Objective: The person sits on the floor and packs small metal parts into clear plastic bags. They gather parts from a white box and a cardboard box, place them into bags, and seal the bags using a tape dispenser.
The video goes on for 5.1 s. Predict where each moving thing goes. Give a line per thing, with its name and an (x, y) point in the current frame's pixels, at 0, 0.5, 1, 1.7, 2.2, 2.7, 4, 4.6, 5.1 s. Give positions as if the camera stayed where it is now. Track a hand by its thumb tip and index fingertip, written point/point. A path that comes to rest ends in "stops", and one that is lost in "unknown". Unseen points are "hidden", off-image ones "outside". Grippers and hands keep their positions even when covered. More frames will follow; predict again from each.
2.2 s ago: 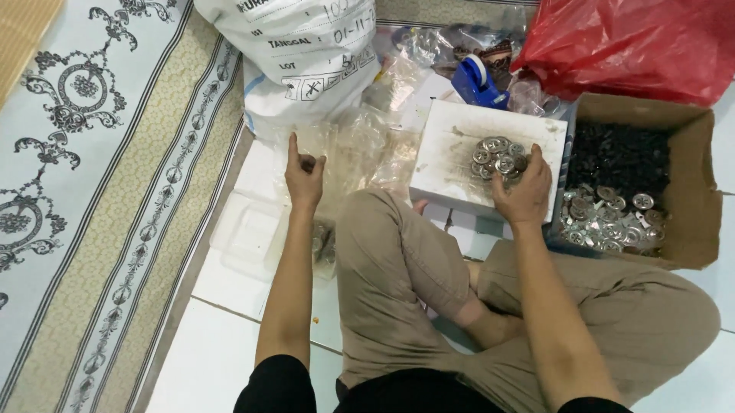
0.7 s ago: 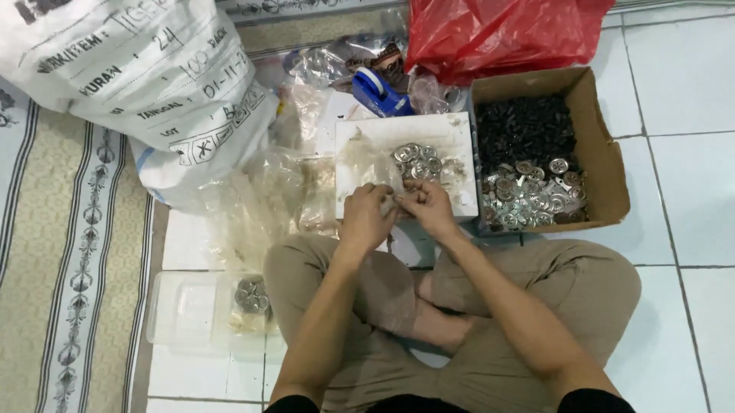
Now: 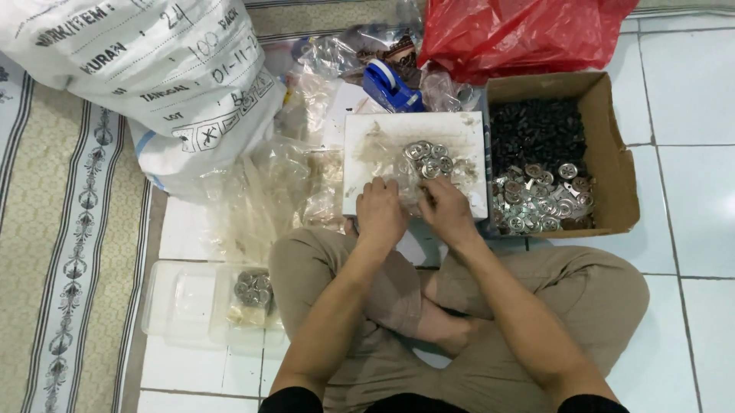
small clear plastic bag: (390, 168) (413, 197) (416, 174) (403, 167) (398, 167) (392, 157) (390, 170) stops
left hand: (395, 204)/(394, 197) (409, 196)/(408, 190) (427, 202)/(415, 186) (400, 198)/(402, 197) (393, 204)/(395, 202) (407, 210)/(391, 187) (370, 146)/(366, 137) (386, 158)/(380, 149) (385, 160)/(379, 151)
right hand: (420, 196)/(416, 187) (427, 187)/(439, 163) (427, 208)/(433, 160) (428, 201)/(428, 178) (418, 207)/(423, 179) (427, 169)/(430, 151) (464, 104)/(470, 81) (472, 106)/(476, 96) (476, 116)/(479, 95)

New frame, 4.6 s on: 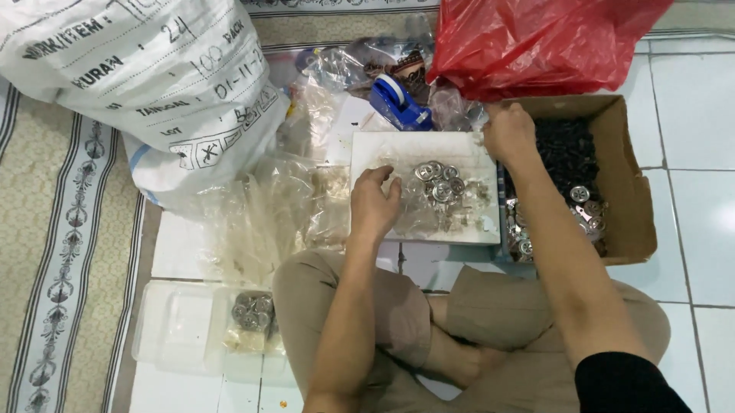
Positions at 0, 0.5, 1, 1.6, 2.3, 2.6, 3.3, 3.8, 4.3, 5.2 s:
small clear plastic bag: (404, 189) (406, 195) (395, 180) (393, 181) (396, 176) (397, 172) (399, 175) (388, 169) (390, 177) (391, 174)
left hand: (397, 179)/(391, 169) (396, 181)/(389, 170) (410, 227)/(409, 214) (402, 201)/(402, 198) (418, 193)/(416, 184) (428, 199)/(429, 187) (421, 199)/(418, 188) (394, 182)/(392, 166) (402, 201)/(401, 191) (416, 192)/(423, 182)
right hand: (483, 124)/(488, 114) (488, 135)/(491, 113) (443, 203)/(438, 184) (462, 186)/(456, 178) (458, 189)/(454, 179) (444, 193)/(457, 176) (442, 195)/(446, 167) (422, 203)/(457, 163) (437, 192)/(434, 177) (430, 193)/(432, 181)

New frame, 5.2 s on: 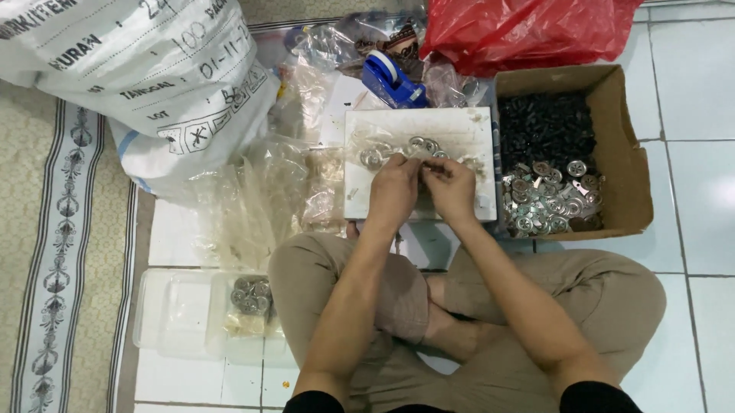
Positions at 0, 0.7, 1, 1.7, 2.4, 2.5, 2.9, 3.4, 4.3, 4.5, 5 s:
left hand: (412, 170)/(418, 160) (396, 165)/(399, 159) (391, 161)/(394, 156) (401, 162)/(402, 156) (377, 142)/(375, 132) (384, 143)/(383, 138) (395, 170)/(398, 165) (396, 169)/(399, 162) (388, 159)/(392, 157) (393, 169)/(393, 161) (402, 166)/(403, 161)
right hand: (426, 172)/(427, 159) (418, 183)/(424, 140) (421, 174)/(415, 157) (455, 155)/(451, 146) (426, 157)/(422, 152) (444, 153)/(447, 143) (427, 183)/(434, 162) (424, 185)/(427, 170) (432, 163)/(430, 140) (414, 182)/(396, 158) (431, 170)/(424, 159)

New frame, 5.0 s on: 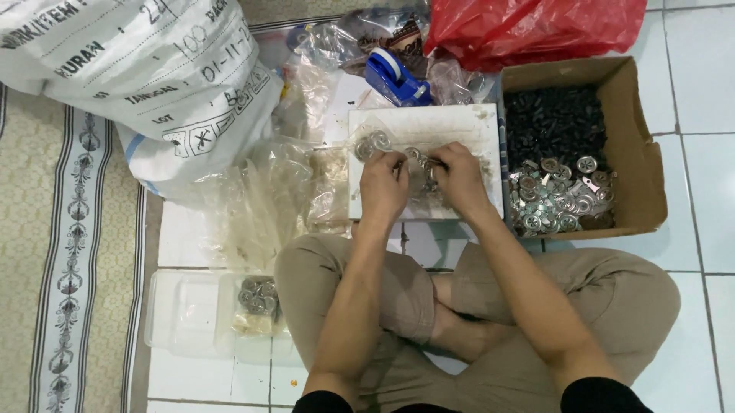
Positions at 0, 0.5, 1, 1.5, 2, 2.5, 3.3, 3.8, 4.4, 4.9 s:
bunch of round silver metal parts: (424, 168) (413, 173) (418, 169) (417, 176) (412, 179) (419, 176) (419, 176) (423, 177) (427, 179) (435, 169)
left hand: (403, 164)/(404, 159) (403, 153)/(403, 150) (405, 154)/(407, 150) (406, 151)/(407, 148) (396, 147)/(399, 143) (399, 152)/(399, 148) (366, 138)/(368, 132) (399, 149)/(400, 145) (401, 155)/(403, 150) (408, 158)/(410, 153)
right hand: (433, 167)/(427, 156) (417, 166)/(417, 159) (415, 178)/(409, 154) (412, 188)/(407, 168) (405, 184)/(408, 175) (443, 164)/(436, 150) (430, 150)/(431, 137) (430, 178)/(423, 170) (445, 179)/(433, 171) (430, 163)/(436, 148)

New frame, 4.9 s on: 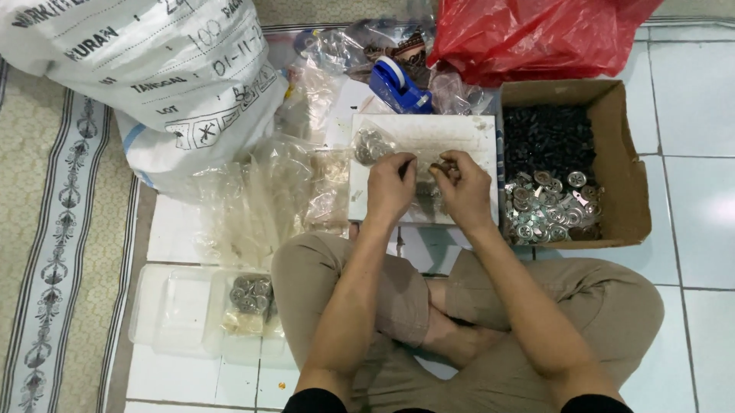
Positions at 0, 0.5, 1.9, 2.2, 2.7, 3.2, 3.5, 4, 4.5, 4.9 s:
small clear plastic bag: (385, 151) (388, 153) (394, 152) (405, 158) (400, 157) (395, 153) (394, 154) (389, 153) (398, 158) (416, 168)
bunch of round silver metal parts: (439, 174) (447, 178) (422, 180) (426, 182) (445, 191) (432, 177) (427, 176) (424, 173) (389, 154) (403, 157)
left hand: (413, 163)/(414, 158) (412, 168)/(416, 165) (418, 158)/(419, 153) (384, 144)/(386, 138) (389, 148)/(391, 141) (402, 156)/(405, 151) (406, 157)/(410, 152) (413, 160)/(415, 154) (435, 177)/(439, 171) (419, 189)/(412, 183)
right hand: (433, 169)/(440, 155) (443, 197)/(445, 164) (414, 184)/(409, 178) (435, 164)/(430, 147) (446, 205)/(452, 191) (425, 181)/(425, 175) (424, 187)/(424, 166) (419, 180)/(418, 171) (436, 178)/(434, 166) (447, 182)/(443, 174)

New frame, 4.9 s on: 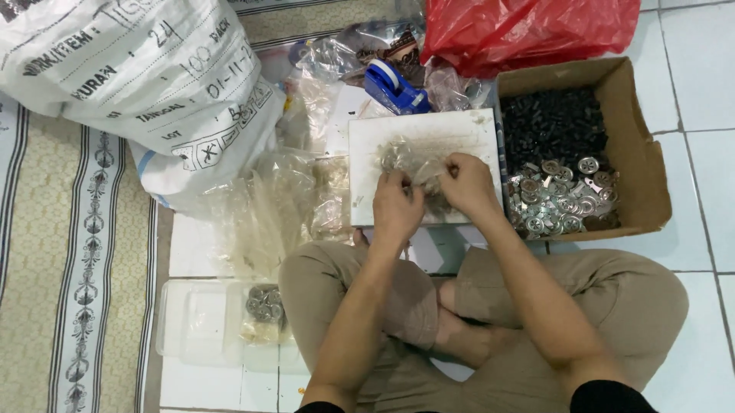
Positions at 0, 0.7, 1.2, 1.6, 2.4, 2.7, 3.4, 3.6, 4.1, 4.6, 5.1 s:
small clear plastic bag: (411, 168) (424, 170) (424, 175) (431, 176) (426, 166) (426, 167) (431, 178) (431, 173) (434, 165) (430, 166) (425, 170)
bunch of round silver metal parts: (397, 157) (416, 157) (423, 162) (430, 165) (422, 156) (422, 159) (428, 164) (431, 161) (431, 153) (426, 152) (422, 155)
left hand: (414, 188)/(408, 183) (430, 207)/(420, 206) (418, 152)/(401, 146) (406, 148)/(392, 127) (442, 212)/(429, 194) (417, 201)/(418, 195) (435, 189)/(386, 145) (405, 143)/(402, 138) (436, 186)/(422, 151) (428, 249)/(434, 208) (426, 218)/(426, 217)
right hand: (445, 178)/(441, 170) (437, 210)/(449, 178) (445, 204)/(431, 184) (447, 205)/(442, 181) (448, 201)/(444, 194) (447, 205)/(436, 193) (454, 218)/(443, 195) (451, 216)/(443, 191) (447, 216)/(435, 209) (467, 232)/(445, 209) (454, 213)/(444, 207)

